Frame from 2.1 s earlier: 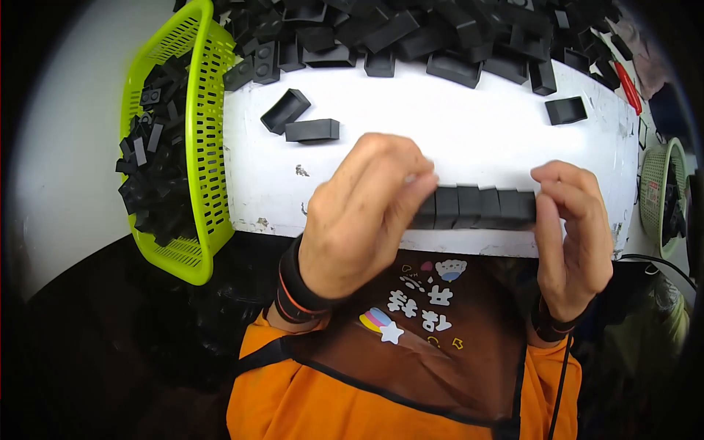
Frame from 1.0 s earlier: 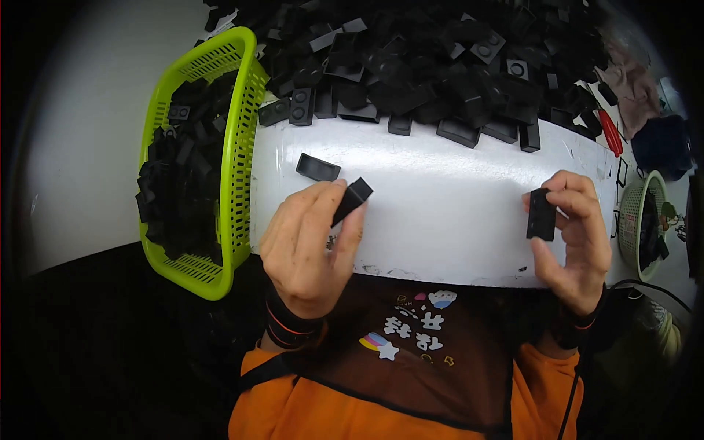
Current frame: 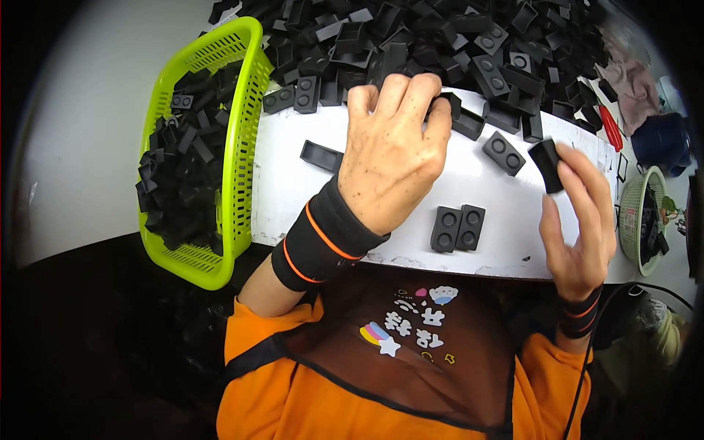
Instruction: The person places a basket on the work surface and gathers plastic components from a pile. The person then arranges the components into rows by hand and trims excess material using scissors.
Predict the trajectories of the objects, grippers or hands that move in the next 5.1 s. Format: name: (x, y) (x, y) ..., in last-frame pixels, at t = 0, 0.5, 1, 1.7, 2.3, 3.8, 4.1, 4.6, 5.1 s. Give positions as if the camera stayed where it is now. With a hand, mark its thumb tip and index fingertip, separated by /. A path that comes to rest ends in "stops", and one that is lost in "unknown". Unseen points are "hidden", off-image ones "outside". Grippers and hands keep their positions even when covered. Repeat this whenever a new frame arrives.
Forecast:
black plastic piece: (445, 229) (445, 229) (445, 229) (445, 229) (455, 235) (465, 250) (468, 249) (460, 258) (453, 197)
black plastic piece: (470, 227) (470, 227) (470, 227) (470, 227) (479, 237) (486, 250) (488, 248) (485, 257) (483, 207)
black plastic piece: (411, 152) (412, 205) (428, 232) (429, 233) (431, 232) (439, 242) (439, 237) (434, 249) (425, 207)
black plastic piece: (547, 165) (494, 237) (498, 232) (502, 234) (500, 245) (508, 252) (513, 248) (505, 260) (504, 221)
black plastic piece: (504, 153) (504, 153) (504, 153) (518, 230) hidden (522, 250) (528, 248) (518, 261) (525, 227)
black plastic piece: hidden (384, 149) (384, 149) (385, 227) (408, 223) (413, 237) (415, 235) (409, 244) (400, 207)
left hand: (434, 128)/(441, 116) (410, 223)/(401, 201) (406, 233)/(423, 204) (365, 232)/(371, 189) (430, 261)/(453, 206) (413, 272)/(417, 247) (414, 279)/(396, 222) (406, 273)/(417, 258) (398, 225)/(387, 186)
right hand: (550, 197)/(561, 163) (499, 255)/(515, 238) (521, 245)/(517, 206) (514, 252)/(536, 208) (473, 270)/(492, 204) (499, 279)/(510, 250) (492, 278)/(497, 243) (499, 285)/(509, 262) (524, 243)/(537, 214)

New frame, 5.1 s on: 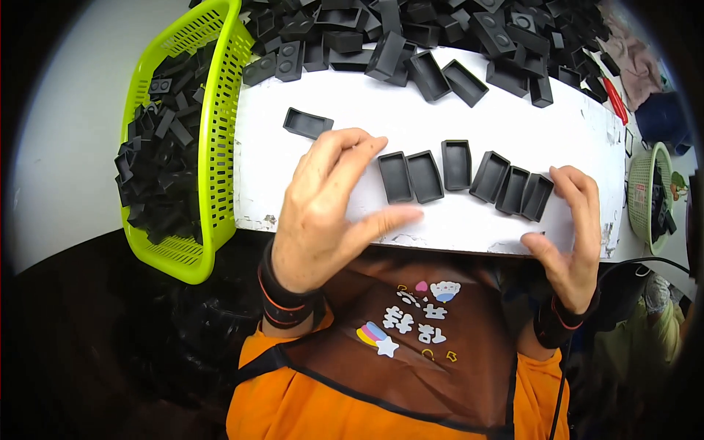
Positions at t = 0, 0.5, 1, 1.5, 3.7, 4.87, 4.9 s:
black plastic piece: (456, 165) (456, 165) (453, 212) (464, 205) (409, 179) hidden hidden
black plastic piece: (489, 176) (489, 176) (512, 211) (481, 203) hidden hidden hidden
black plastic piece: (425, 176) (416, 176) (421, 198) (444, 210) hidden hidden hidden
black plastic piece: (513, 190) (537, 195) (520, 203) (503, 210) hidden hidden hidden
black plastic piece: (537, 197) (558, 202) hidden hidden hidden hidden hidden
left hand: (395, 199)/(379, 154) (420, 209)/(416, 143) (418, 236)/(463, 152) (442, 232)/(459, 174) (413, 206)/(390, 102) (438, 80)/(465, 56) (443, 78)/(468, 54)
right hand: (536, 215)/(549, 181) (525, 226)/(570, 173) (525, 236)/(515, 171) (492, 232)/(498, 173) (589, 222)/(574, 200) (535, 76)/(513, 46) (536, 72)/(517, 45)

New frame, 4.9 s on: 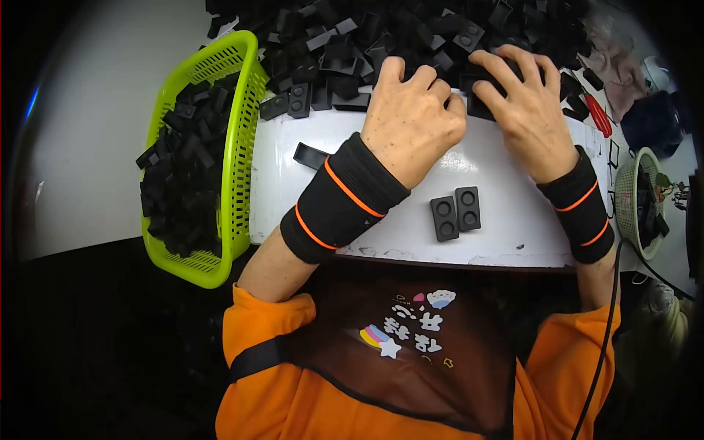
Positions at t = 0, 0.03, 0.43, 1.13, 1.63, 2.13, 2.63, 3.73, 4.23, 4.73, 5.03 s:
black plastic piece: (468, 208) (468, 208) (468, 208) (468, 208) (468, 208) (468, 208) (457, 216) (453, 218) (475, 256) (466, 188) (466, 188)
black plastic piece: (444, 218) (444, 218) (444, 218) (444, 218) (444, 218) (444, 218) (433, 221) (430, 216) (451, 255) (440, 187) (440, 187)
black plastic piece: hidden hidden (403, 218) (402, 218) (417, 221) (417, 221) (415, 214) (407, 219) (424, 261) (414, 195) (414, 195)
black plastic piece: hidden hidden (520, 195) (483, 217) (483, 217) (483, 217) (477, 222) (475, 223) (500, 260) (489, 192) (489, 192)
black plastic piece: hidden hidden (544, 186) (534, 185) (498, 215) (498, 215) (497, 225) (495, 224) (521, 264) (510, 201) (510, 201)
black plastic piece: hidden hidden hidden hidden hidden (384, 158) hidden (383, 219) (399, 256) (383, 203) (391, 213)
black plastic piece: hidden hidden (512, 113) (512, 113) (512, 113) (540, 198) hidden (513, 225) (513, 225) (513, 225) (538, 214)
left hand: (422, 119)/(445, 96) (427, 116)/(447, 94) (392, 218)/(395, 192) (385, 227)/(394, 195) (426, 157)/(442, 138) (380, 161)/(384, 116) (442, 254)/(449, 183) (408, 258)/(396, 162) (422, 293)/(419, 239) (390, 221)/(365, 174) (392, 234)/(390, 174)
right hand: (508, 106)/(486, 83) (509, 103)/(490, 81) (532, 218)/(544, 188) (539, 197)/(543, 164) (533, 154)/(543, 131) (547, 217)/(551, 190) (471, 251)/(478, 189) (504, 256)/(534, 180) (501, 289)/(511, 242) (536, 224)/(549, 188) (520, 237)/(537, 185)

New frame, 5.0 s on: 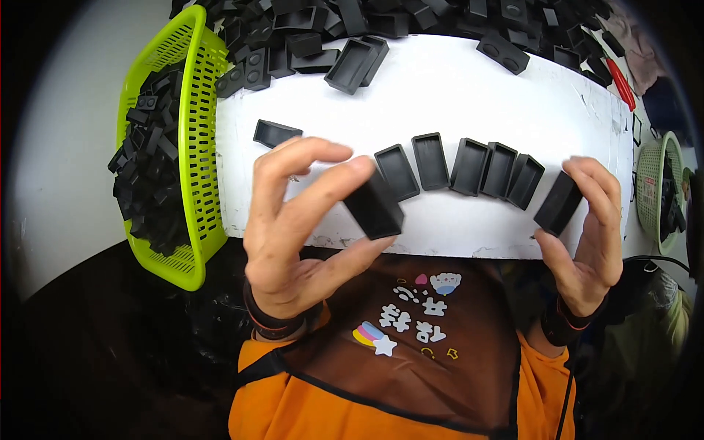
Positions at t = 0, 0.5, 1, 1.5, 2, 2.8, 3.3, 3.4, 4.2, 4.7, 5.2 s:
black plastic piece: (469, 167) (469, 167) (388, 212) (424, 209) (450, 273) (469, 231) (460, 168) (457, 174) hidden hidden hidden
black plastic piece: (430, 162) (435, 168) (434, 206) (432, 242) (429, 275) (450, 236) hidden hidden hidden hidden hidden
black plastic piece: (397, 173) hidden hidden hidden (409, 281) (430, 236) hidden hidden hidden hidden hidden
black plastic piece: (497, 170) (496, 173) (530, 209) (474, 204) (468, 272) (489, 230) hidden hidden hidden hidden hidden
black plastic piece: (524, 181) (516, 180) (509, 210) (499, 240) (488, 270) (507, 231) hidden hidden hidden hidden hidden
black plastic piece: (372, 205) hidden hidden hidden hidden (408, 237) hidden hidden hidden hidden hidden
black plastic piece: (558, 202) hidden hidden hidden (511, 267) (524, 229) hidden hidden hidden hidden hidden
black plastic piece: (503, 53) (503, 53) (503, 53) (503, 53) (503, 53) (503, 53) (503, 53) (503, 53) (515, 121) (484, 193) (450, 209)
black plastic piece: (350, 66) (350, 66) (350, 66) (350, 66) (350, 66) (350, 66) (350, 66) (350, 66) (379, 130) (402, 177) (419, 216)
left hand: (377, 226)/(366, 157) (423, 203)/(430, 130) (363, 243)/(385, 162) (408, 236)/(427, 177) (436, 300)/(432, 238) (413, 266)/(405, 237) (490, 225)/(495, 137) (483, 239)/(490, 157) (369, 155)/(354, 106) (468, 222)/(472, 153) (462, 169)/(451, 102)
right hand: (534, 226)/(560, 168) (507, 203)/(519, 139) (525, 228)/(529, 156) (497, 239)/(484, 175) (484, 298)/(495, 255) (511, 255)/(538, 230) (538, 197)/(520, 158) (534, 210)/(520, 174) (525, 143)/(531, 128) (527, 35)/(519, 0) (523, 169)/(542, 121)

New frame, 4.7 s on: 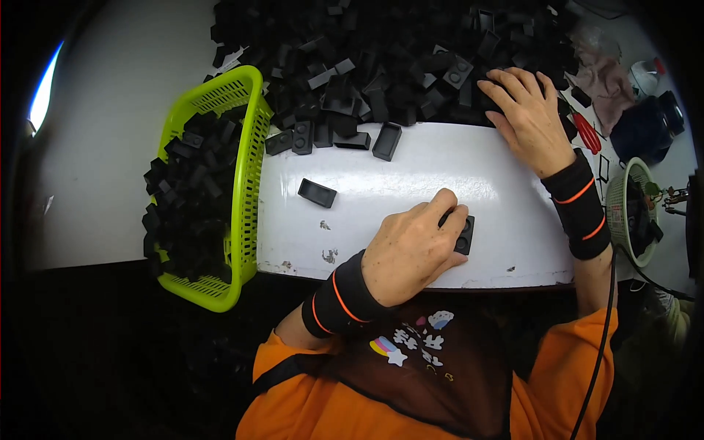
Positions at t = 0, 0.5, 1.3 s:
black plastic piece: (464, 234) (440, 247) (440, 247)
black plastic piece: (407, 220) (418, 249) (418, 249)
left hand: (455, 260)/(456, 207) (449, 219)/(439, 171) (369, 242)/(363, 223)
right hand: (497, 109)/(490, 83) (494, 214)/(503, 176) (499, 269)/(489, 228)

